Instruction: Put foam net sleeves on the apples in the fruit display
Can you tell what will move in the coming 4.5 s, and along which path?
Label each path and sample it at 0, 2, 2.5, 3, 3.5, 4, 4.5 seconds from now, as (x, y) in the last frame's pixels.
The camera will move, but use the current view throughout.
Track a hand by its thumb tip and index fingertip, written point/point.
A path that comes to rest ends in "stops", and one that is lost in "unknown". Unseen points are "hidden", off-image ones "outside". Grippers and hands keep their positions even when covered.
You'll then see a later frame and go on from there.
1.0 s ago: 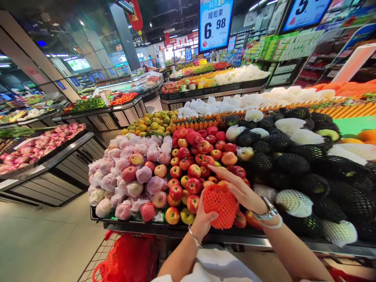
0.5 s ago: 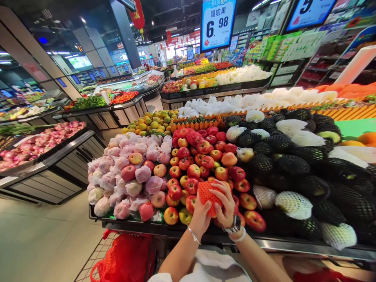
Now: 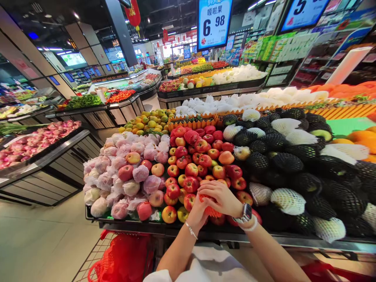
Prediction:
apple in orange foam net: (211, 205) hidden hidden (194, 125) stops
red foam net sleeve: hidden hidden hidden (100, 251) (192, 198) (205, 209) (202, 212)
left hand: (210, 197)/(210, 189) outside unknown

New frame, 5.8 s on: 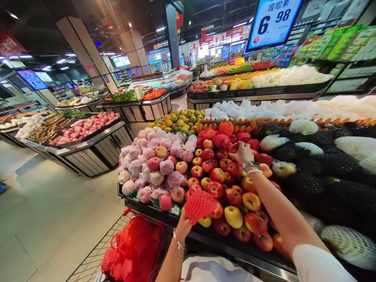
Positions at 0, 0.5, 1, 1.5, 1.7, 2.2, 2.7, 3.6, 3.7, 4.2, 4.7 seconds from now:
red foam net sleeve: hidden (213, 200) (228, 207) (228, 209) (228, 208) (228, 208) (238, 202) (223, 195) (224, 195) (223, 197) (230, 197)
red apple: (234, 148) (230, 181) (239, 204) (236, 205) (231, 207) (230, 207) (237, 200) (223, 195) (224, 195) (222, 197) (230, 198)
right hand: (225, 152)/(235, 144) (239, 181)/(236, 173) (253, 204)/(239, 190) (250, 201)/(236, 188) (244, 201)/(232, 188) (240, 211)/(231, 191) (255, 203)/(237, 195) (238, 204)/(226, 197) (237, 206)/(228, 198) (228, 211)/(228, 198) (239, 208)/(232, 201)

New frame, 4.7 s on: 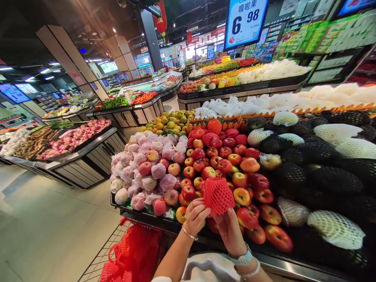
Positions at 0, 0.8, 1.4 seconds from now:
red foam net sleeve: (218, 196) (206, 203) (204, 197)
red apple: (218, 197) (207, 203) (208, 199)
left hand: (207, 212)/(213, 210) (199, 213)/(201, 195) (213, 217)/(205, 191)
right hand: (227, 206)/(221, 199) (215, 213)/(217, 189) (217, 188)/(213, 191)

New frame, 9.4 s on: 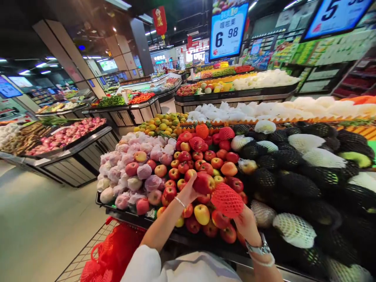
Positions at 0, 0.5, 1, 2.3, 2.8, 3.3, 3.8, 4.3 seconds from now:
red foam net sleeve: (227, 201) (195, 206) (188, 207) (189, 201) (195, 201) (186, 206) (194, 208) (191, 209)
red-yellow apple: (205, 161) (189, 197) (186, 204) (190, 204) (195, 204) (188, 208) (194, 208) (191, 209)
right hand: (229, 208)/(222, 207) (201, 215)/(190, 211) (187, 214)/(183, 201) (197, 205)/(199, 195) (190, 211)/(202, 195) (202, 205)/(197, 195) (202, 204)/(197, 196) (201, 202)/(193, 193)

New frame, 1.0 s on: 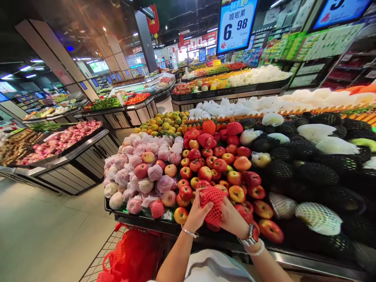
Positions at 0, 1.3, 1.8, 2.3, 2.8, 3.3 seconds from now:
red foam net sleeve: (212, 204) (213, 198) (218, 198) (212, 204) (219, 205) (216, 207)
red-yellow apple: (210, 202) (215, 202) (218, 201) (215, 206) (219, 205) (216, 207)
left hand: (214, 201)/(209, 190) (206, 200)/(204, 185) (210, 202)/(209, 189) (200, 206)/(204, 188) (225, 225)/(216, 189) (220, 226)/(210, 194)
right hand: (211, 212)/(206, 199) (222, 202)/(221, 192) (214, 209)/(225, 191) (229, 201)/(220, 192) (227, 200)/(217, 193) (227, 199)/(214, 190)

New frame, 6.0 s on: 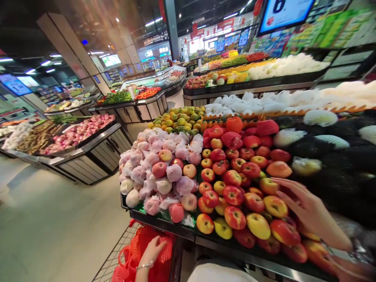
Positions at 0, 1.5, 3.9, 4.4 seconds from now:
red foam net sleeve: (164, 248) (251, 215) (292, 228) (268, 217)
dark red apple: (207, 143) (207, 143) (211, 145) (218, 181)
left hand: (169, 234)/(164, 235) (240, 209)/(240, 203) (227, 148)/(217, 141) (213, 174)/(220, 174)
right hand: (276, 194)/(270, 184) (278, 213)/(259, 206) (290, 230)/(277, 219) (261, 218)/(251, 213)

